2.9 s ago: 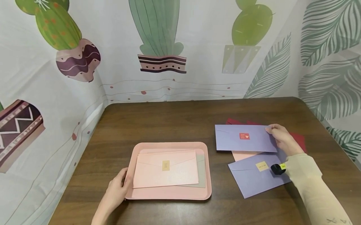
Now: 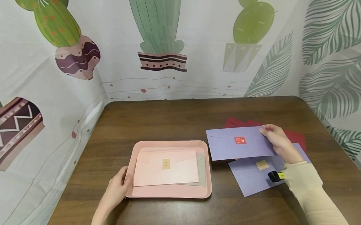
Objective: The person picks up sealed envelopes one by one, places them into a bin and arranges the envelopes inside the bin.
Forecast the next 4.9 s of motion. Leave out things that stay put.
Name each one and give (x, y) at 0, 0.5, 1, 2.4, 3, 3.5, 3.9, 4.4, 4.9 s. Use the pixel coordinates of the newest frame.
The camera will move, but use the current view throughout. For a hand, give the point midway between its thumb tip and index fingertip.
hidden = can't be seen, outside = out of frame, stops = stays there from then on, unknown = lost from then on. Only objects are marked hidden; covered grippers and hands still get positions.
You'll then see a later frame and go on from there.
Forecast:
lavender envelope with red heart sticker: (240, 143) (238, 144) (236, 146) (229, 149) (227, 150) (224, 151) (222, 152) (220, 153) (218, 154)
right hand: (255, 129) (254, 128) (253, 128) (244, 129) (243, 130) (240, 131) (238, 132) (234, 133) (233, 133)

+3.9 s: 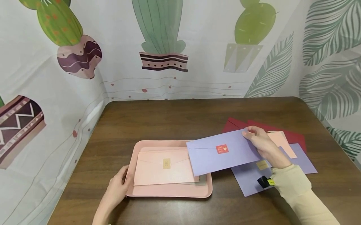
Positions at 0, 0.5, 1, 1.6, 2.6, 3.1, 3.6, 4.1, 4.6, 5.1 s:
lavender envelope with red heart sticker: (223, 152) (221, 153) (218, 153) (215, 154) (210, 155) (207, 156) (204, 157) (200, 158) (196, 157) (193, 157)
right hand: (238, 132) (235, 133) (233, 133) (231, 134) (225, 135) (223, 136) (220, 137) (217, 138) (215, 139) (211, 139)

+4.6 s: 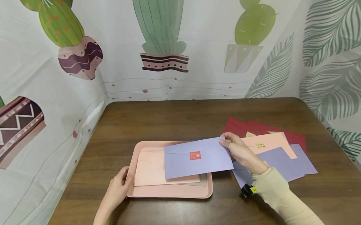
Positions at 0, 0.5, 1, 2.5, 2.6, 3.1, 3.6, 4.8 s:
lavender envelope with red heart sticker: (197, 157) (194, 157) (191, 157) (173, 163) (172, 163) (170, 165) (166, 167) (166, 167)
right hand: (215, 140) (212, 140) (208, 142) (194, 147) (192, 147) (189, 149) (193, 150) (254, 150)

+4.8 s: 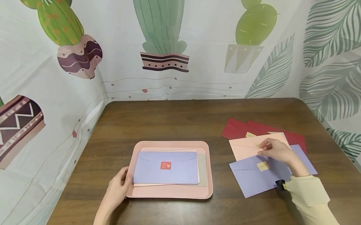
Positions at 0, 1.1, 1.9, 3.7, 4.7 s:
lavender envelope with gold sticker: (265, 171) (265, 173) (263, 172) (261, 158) hidden
right hand: (254, 150) (272, 152) (275, 154) (280, 143) unknown

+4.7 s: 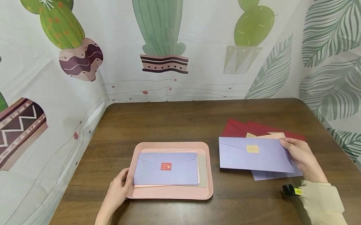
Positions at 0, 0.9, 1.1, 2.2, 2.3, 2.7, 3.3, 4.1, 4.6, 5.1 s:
lavender envelope with gold sticker: hidden (248, 155) (246, 156) (236, 156) (235, 157) (231, 155) (224, 158) (214, 160) (207, 160) (203, 160)

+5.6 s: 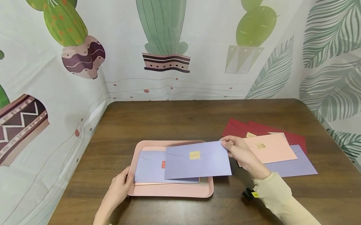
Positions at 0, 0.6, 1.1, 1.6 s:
lavender envelope with gold sticker: (196, 160) (182, 163) (173, 164) (172, 162)
right hand: (216, 142) (203, 146) (195, 146) (194, 145)

